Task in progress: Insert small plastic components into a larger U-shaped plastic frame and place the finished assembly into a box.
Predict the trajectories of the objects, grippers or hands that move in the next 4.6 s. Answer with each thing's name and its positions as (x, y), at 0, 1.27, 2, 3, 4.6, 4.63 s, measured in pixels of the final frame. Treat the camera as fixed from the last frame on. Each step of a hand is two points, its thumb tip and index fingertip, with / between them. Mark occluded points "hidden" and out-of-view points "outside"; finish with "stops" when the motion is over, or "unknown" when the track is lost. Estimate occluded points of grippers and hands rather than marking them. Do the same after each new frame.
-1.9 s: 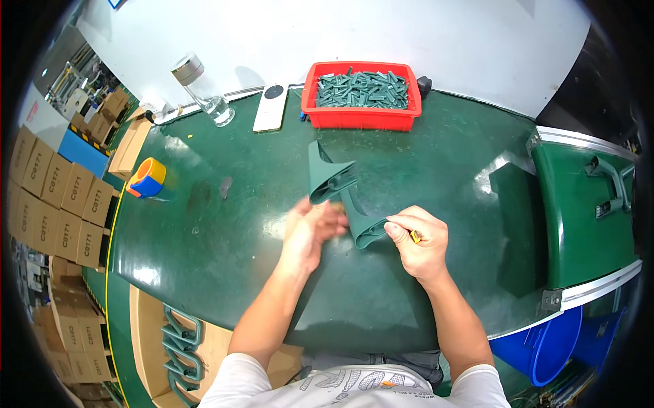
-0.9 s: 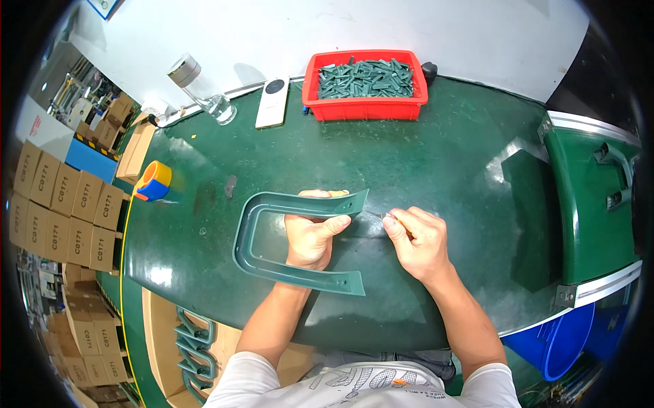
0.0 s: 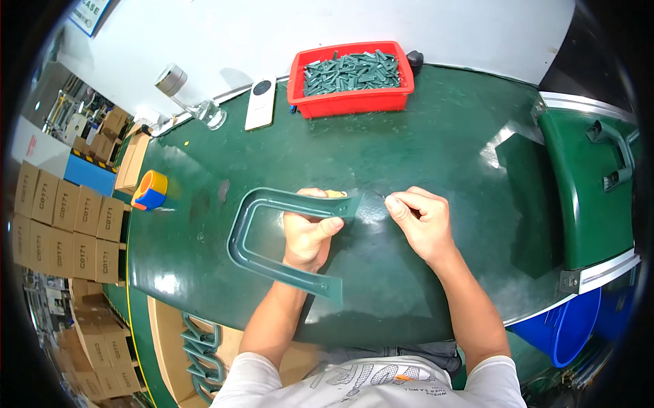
green U-shaped plastic frame: (274, 237) (286, 202) (287, 203) (279, 198) (216, 388) (217, 388)
yellow utility knife: (404, 208) (383, 233) (385, 232) (415, 200) (442, 170) (442, 170)
left hand: (340, 223)/(322, 193) (333, 202)/(327, 189) (336, 206)/(327, 190) (334, 203)/(326, 190) (201, 385)/(199, 380) (201, 388)/(199, 383)
right hand: (388, 201)/(390, 201) (344, 226)/(366, 234) (345, 230)/(369, 240) (401, 196)/(407, 194) (437, 173)/(442, 166) (436, 174)/(441, 166)

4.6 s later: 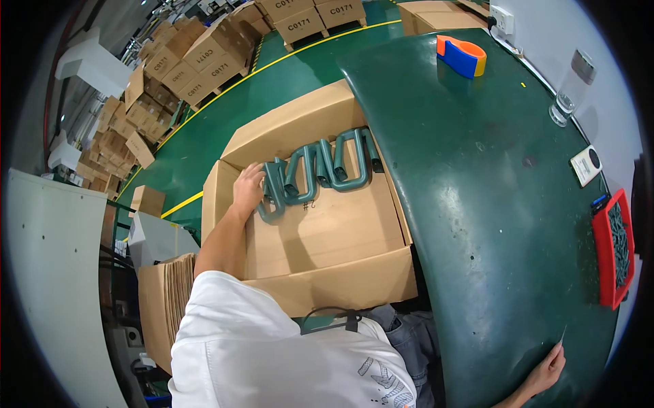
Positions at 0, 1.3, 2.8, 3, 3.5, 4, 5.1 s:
green U-shaped plastic frame: (269, 198) (253, 191) hidden (264, 196) stops
green U-shaped plastic frame: hidden hidden (570, 355) (571, 311) (572, 267) (573, 266) (583, 277)
yellow utility knife: (559, 349) (555, 346) (569, 391) (563, 350) (550, 327) (559, 317) (573, 333)
left hand: (259, 181)/(264, 176) (269, 208)/(269, 204) (551, 299)/(551, 307) (563, 268)/(561, 280) (559, 251)/(557, 258) (563, 266)/(561, 263) (569, 251)/(567, 262)
right hand: (559, 346)/(560, 346) (556, 345)/(556, 346) (585, 373)/(573, 365) (576, 328)/(565, 322) (552, 306)/(560, 307) (565, 294)/(562, 295) (585, 309)/(587, 309)

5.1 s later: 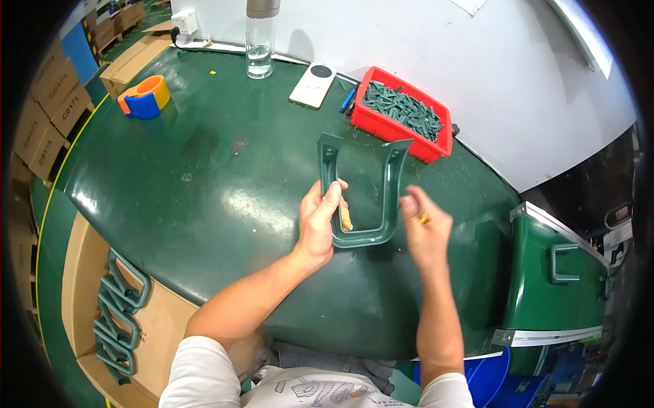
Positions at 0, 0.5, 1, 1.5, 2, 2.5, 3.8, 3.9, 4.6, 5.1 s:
green U-shaped plastic frame: (362, 199) (344, 213) (350, 193) (352, 187) (355, 185) (341, 184) (333, 190) (342, 203) (339, 192) (332, 184)
yellow utility knife: (422, 217) (388, 262) (403, 250) (404, 252) (403, 254) (404, 249) (405, 259) (404, 252) (397, 273) (407, 257)
left hand: (333, 182)/(346, 187) (359, 215)/(360, 188) (367, 243)/(370, 219) (368, 246)/(369, 225) (372, 247)/(366, 228) (370, 248)/(370, 229) (367, 266)/(371, 237) (369, 278)/(375, 251) (368, 267)/(375, 237) (364, 256)/(366, 224)
right hand: (410, 195)/(416, 187) (368, 247)/(361, 237) (390, 244)/(397, 242) (389, 247)/(397, 246) (387, 248)/(395, 248) (392, 245)/(397, 244) (395, 253)/(397, 254) (393, 249)/(396, 248) (393, 262)/(389, 280) (395, 262)/(392, 262)

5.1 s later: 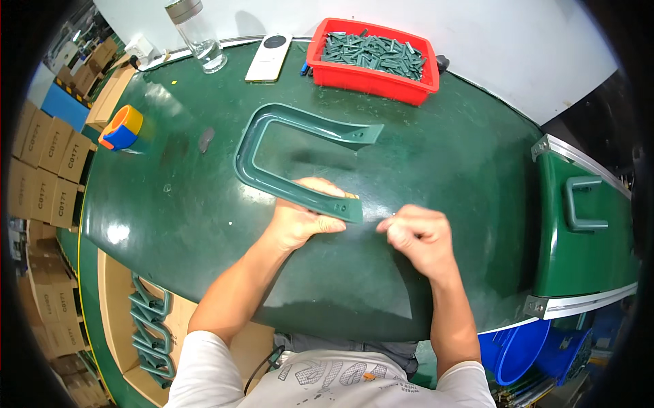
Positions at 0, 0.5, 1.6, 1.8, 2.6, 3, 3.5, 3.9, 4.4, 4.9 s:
green U-shaped plastic frame: (291, 158) (318, 178) (325, 189) (325, 189) (328, 187) (309, 163) (273, 177) (149, 266) (188, 312) (208, 295)
yellow utility knife: (401, 224) (425, 200) (440, 236) (440, 235) (441, 235) (439, 230) (435, 225) (442, 219) stops
left hand: (344, 231)/(341, 194) (354, 263)/(358, 223) (349, 280)/(358, 243) (349, 278)/(359, 242) (354, 269)/(360, 237) (306, 200)/(326, 179) (286, 194)/(303, 182) (191, 284)/(190, 278) (197, 340)/(194, 340) (192, 318)/(192, 313)
right hand: (385, 232)/(384, 232) (416, 196)/(420, 190) (440, 197)/(426, 227) (442, 198)/(426, 227) (440, 197)/(427, 226) (443, 186)/(428, 213) (439, 176)/(425, 199) (445, 173)/(431, 193) stops

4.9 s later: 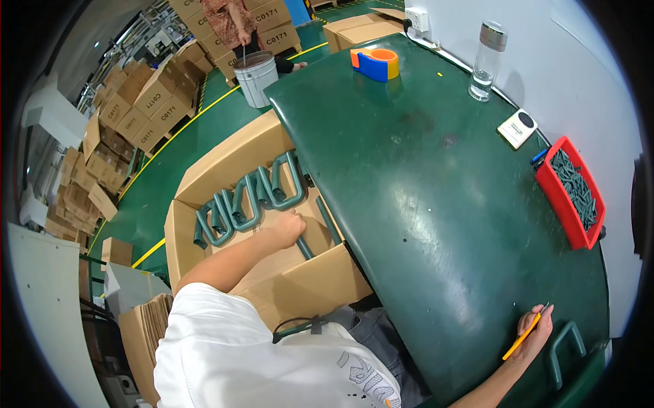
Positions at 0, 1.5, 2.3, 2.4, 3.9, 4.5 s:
green U-shaped plastic frame: (565, 351) (571, 303) (530, 250) (531, 248) (523, 236) (533, 233)
yellow utility knife: (525, 334) hidden (536, 302) (536, 302) (522, 290) (529, 288)
left hand: (290, 231)/(293, 228) (513, 311)/(518, 302) (527, 225)/(520, 195) (528, 225)/(519, 195) (518, 261)/(516, 219) (522, 266)/(514, 226)
right hand: (552, 304)/(537, 309) (582, 317)/(590, 318) (531, 277)/(529, 274) (531, 276)/(530, 274) (515, 272)/(516, 271) (520, 272)/(518, 269)

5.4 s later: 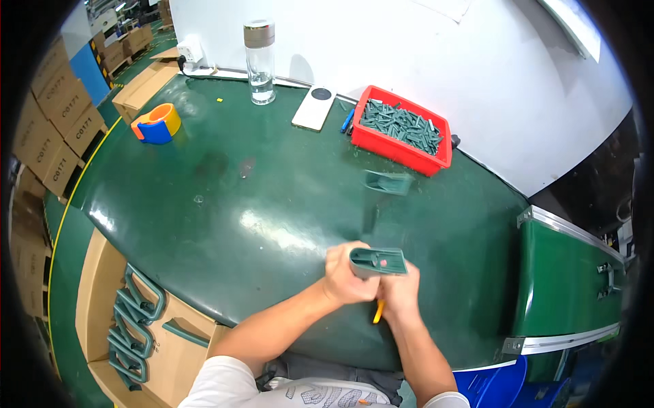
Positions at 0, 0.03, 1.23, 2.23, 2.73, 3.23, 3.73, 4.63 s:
green U-shaped plastic frame: (380, 224) (370, 211) (331, 210) (348, 202) (324, 198) (321, 201) (325, 203) (351, 239)
yellow utility knife: (380, 306) (380, 290) (398, 289) (409, 266) (413, 265) (404, 272) (403, 272) (410, 260)
left hand: (370, 260)/(363, 248) (362, 252)/(354, 239) (361, 231)/(361, 208) (373, 263)/(372, 244) (369, 266)/(362, 240) (368, 268)/(363, 240) (370, 271)/(365, 242) (377, 297)/(379, 270)
right hand: (375, 262)/(375, 269) (376, 263)/(375, 269) (393, 259)/(370, 258) (394, 261)/(402, 259) (404, 261)/(406, 259) (395, 270)/(397, 271) (394, 271)/(397, 271) (400, 257)/(402, 256)

